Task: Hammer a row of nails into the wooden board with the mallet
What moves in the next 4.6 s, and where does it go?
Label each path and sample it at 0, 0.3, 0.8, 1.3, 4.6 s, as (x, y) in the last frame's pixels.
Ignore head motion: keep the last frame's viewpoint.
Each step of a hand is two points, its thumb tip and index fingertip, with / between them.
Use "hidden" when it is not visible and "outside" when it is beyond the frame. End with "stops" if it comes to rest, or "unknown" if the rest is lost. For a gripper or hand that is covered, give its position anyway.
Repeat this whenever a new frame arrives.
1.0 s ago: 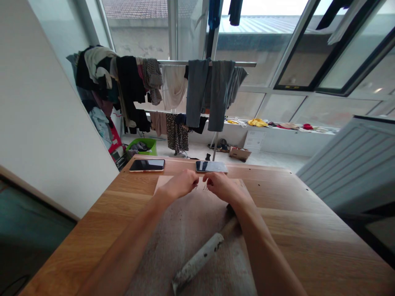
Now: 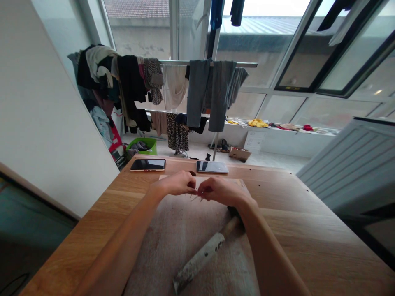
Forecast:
rubber mallet with black head: (217, 240) (217, 240) (217, 240) (217, 240) (277, 249)
left hand: (196, 194)/(193, 195) (195, 192)/(193, 194) (198, 192)/(198, 192) (203, 189)/(201, 186) (250, 237)/(254, 216)
right hand: (205, 196)/(198, 200) (205, 197)/(197, 197) (203, 195)/(197, 192) (197, 188)/(192, 181) (270, 249)/(276, 232)

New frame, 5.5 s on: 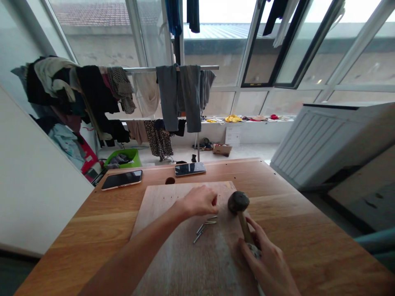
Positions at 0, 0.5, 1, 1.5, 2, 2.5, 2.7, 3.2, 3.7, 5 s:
rubber mallet with black head: (249, 240) (250, 241) (251, 241) (243, 220) (239, 202) (239, 213) (239, 213) (236, 213) stops
metal nail: hidden hidden (222, 196) (217, 196) (215, 184) stops
left hand: (214, 211)/(214, 209) (217, 196)/(218, 197) (220, 197)/(223, 195) (218, 195)/(220, 194) (215, 186)/(217, 185) (216, 186)/(217, 186) (216, 185)/(217, 186) (216, 186)/(217, 186) (216, 185)/(217, 186) (207, 181)/(207, 179)
right hand: (242, 236)/(243, 218) (242, 237)/(244, 219) (241, 231)/(238, 215) (232, 192)/(231, 193) (228, 179)/(231, 181) (224, 187)/(225, 186) (225, 186)/(225, 185) (222, 189)/(223, 188) (222, 189)/(222, 189) (224, 187)/(225, 186)

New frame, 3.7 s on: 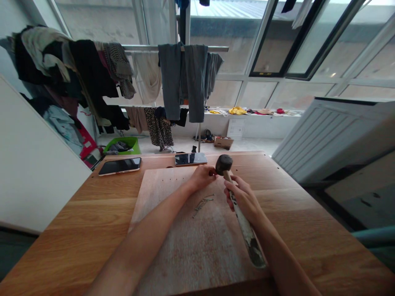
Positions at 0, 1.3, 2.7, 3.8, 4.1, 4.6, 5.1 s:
rubber mallet with black head: (236, 206) (236, 203) (236, 204) (228, 206) (228, 208) (228, 207) (232, 203)
left hand: (216, 176)/(218, 177) (208, 171)/(208, 170) (210, 173)/(211, 170) (208, 175)/(209, 169) (208, 176)/(209, 170) (207, 177)/(209, 171) (208, 202)/(206, 196)
right hand: (224, 180)/(224, 180) (226, 178)/(227, 177) (225, 179)/(225, 177) (217, 181)/(215, 179) (217, 182)/(215, 180) (216, 182)/(215, 180) (221, 178)/(221, 177)

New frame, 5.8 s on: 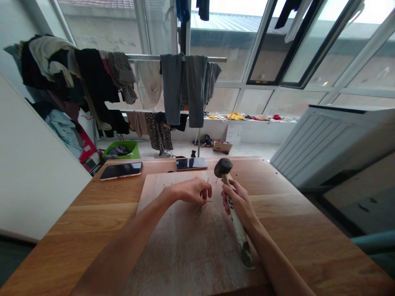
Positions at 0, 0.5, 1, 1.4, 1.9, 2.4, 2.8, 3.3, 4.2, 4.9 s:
rubber mallet with black head: (233, 209) (233, 209) (233, 209) (230, 210) (228, 210) (222, 214) (222, 214) (228, 207) (227, 208) hidden
metal nail: hidden (206, 196) (200, 178) (200, 179) stops
metal nail: hidden hidden (207, 194) (207, 194) (207, 194) (207, 194) (207, 194) (208, 195) (193, 176) (192, 179)
left hand: (204, 202)/(209, 201) (209, 203)/(213, 206) (202, 177)/(202, 178) (201, 179)/(201, 180) (200, 181)/(202, 182) (199, 182)/(202, 182) (199, 182)/(202, 183) (206, 195)/(210, 193) (195, 180)/(195, 174) (191, 183)/(195, 178)
right hand: (222, 185)/(222, 184) (222, 185)/(221, 184) (222, 185)/(221, 184) (219, 186)/(218, 184) (216, 188)/(212, 180) (208, 193)/(205, 185) (208, 193)/(206, 188) (219, 186)/(217, 184) (217, 187)/(216, 183) unknown

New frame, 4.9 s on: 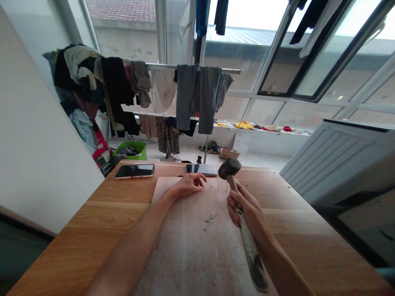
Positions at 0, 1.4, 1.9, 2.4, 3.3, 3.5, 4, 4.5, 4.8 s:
rubber mallet with black head: hidden (232, 217) (230, 217) (226, 218) (219, 223) (219, 223) (217, 224) (224, 219) (229, 217)
metal nail: hidden hidden (201, 192) (196, 186) (196, 185) (196, 185) stops
left hand: (201, 189)/(206, 184) (212, 221)/(206, 215) (196, 197)/(197, 197) (191, 189)/(195, 190) (194, 189)/(194, 188) (194, 189)/(194, 189) (193, 189)/(193, 189) (199, 195)/(197, 191) (208, 223)/(207, 217)

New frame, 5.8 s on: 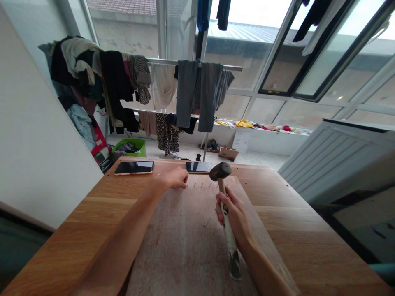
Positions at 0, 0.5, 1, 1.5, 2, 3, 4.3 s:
rubber mallet with black head: (226, 215) (222, 215) (207, 217) (207, 218) (204, 217) (242, 207) (215, 218)
metal nail: hidden hidden hidden hidden hidden (216, 215) (177, 183)
left hand: (182, 187)/(183, 186) (185, 186)/(187, 187) (186, 186)/(186, 186) (187, 186)/(186, 185) (186, 186)/(185, 186) (215, 216)/(219, 212) (179, 183)/(178, 182)
right hand: (219, 192)/(218, 197) (213, 193)/(212, 197) (197, 195)/(196, 194) (196, 195)/(195, 194) (194, 197)/(192, 194) (237, 184)/(237, 185) (205, 196)/(203, 196)

